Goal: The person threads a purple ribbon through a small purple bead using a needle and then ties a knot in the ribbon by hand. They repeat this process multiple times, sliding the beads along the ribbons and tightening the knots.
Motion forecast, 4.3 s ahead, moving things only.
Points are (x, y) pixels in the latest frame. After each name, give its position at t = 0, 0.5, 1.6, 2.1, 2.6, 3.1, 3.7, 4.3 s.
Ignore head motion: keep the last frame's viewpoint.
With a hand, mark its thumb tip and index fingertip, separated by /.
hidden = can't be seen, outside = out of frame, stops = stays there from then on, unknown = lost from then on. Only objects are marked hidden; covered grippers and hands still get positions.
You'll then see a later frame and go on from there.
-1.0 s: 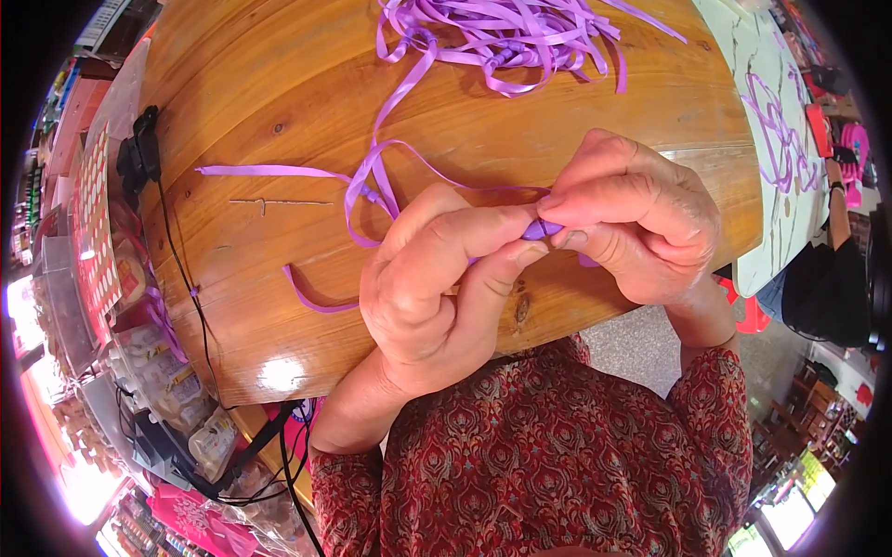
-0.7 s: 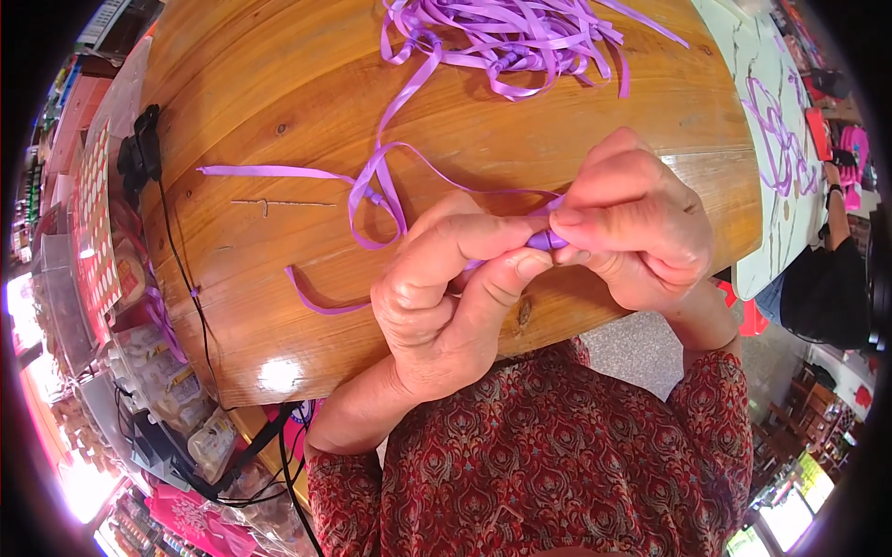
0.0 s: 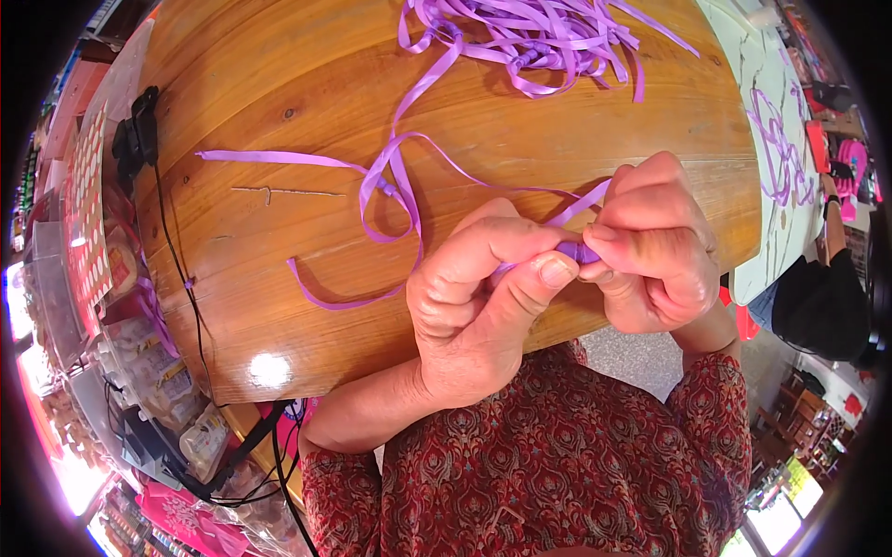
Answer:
purple ribbon with knotted bead: (577, 252) (564, 225) (575, 227) (585, 247) (596, 262) (582, 249) (572, 234) (569, 236)
left hand: (561, 269)/(563, 247) (544, 246)/(547, 232) (558, 237)/(559, 219) (568, 256)/(568, 235) (579, 264)/(579, 247) (569, 258)/(567, 240) (552, 246)/(554, 224) (547, 244)/(548, 225)
right hand: (563, 263)/(589, 240) (567, 250)/(578, 213) (585, 235)/(596, 203) (591, 262)/(600, 223) (608, 283)/(606, 238) (594, 272)/(602, 229) (583, 253)/(589, 215) (581, 252)/(588, 224)

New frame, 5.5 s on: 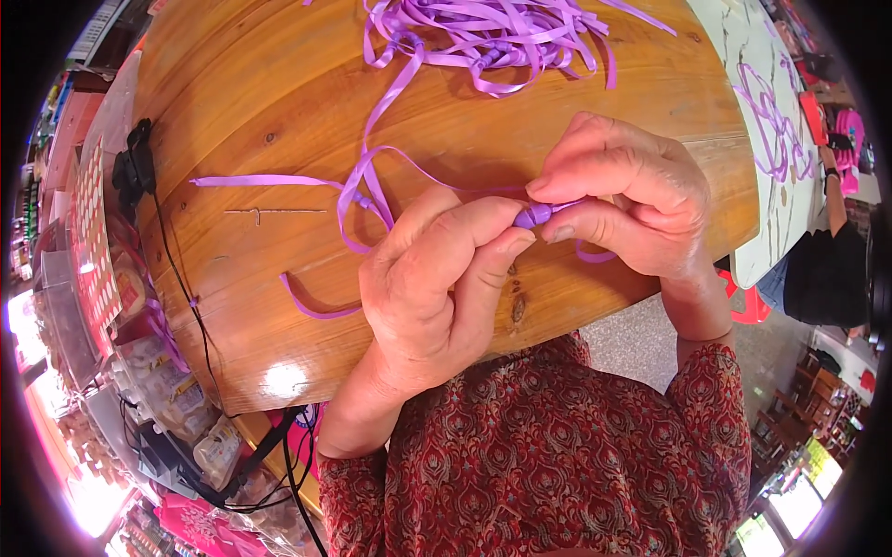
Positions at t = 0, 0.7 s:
purple ribbon with knotted bead: (532, 216) (544, 260)
left hand: (516, 227)/(512, 209) (523, 271)/(520, 250)
right hand: (550, 234)/(545, 188) (573, 270)/(562, 231)

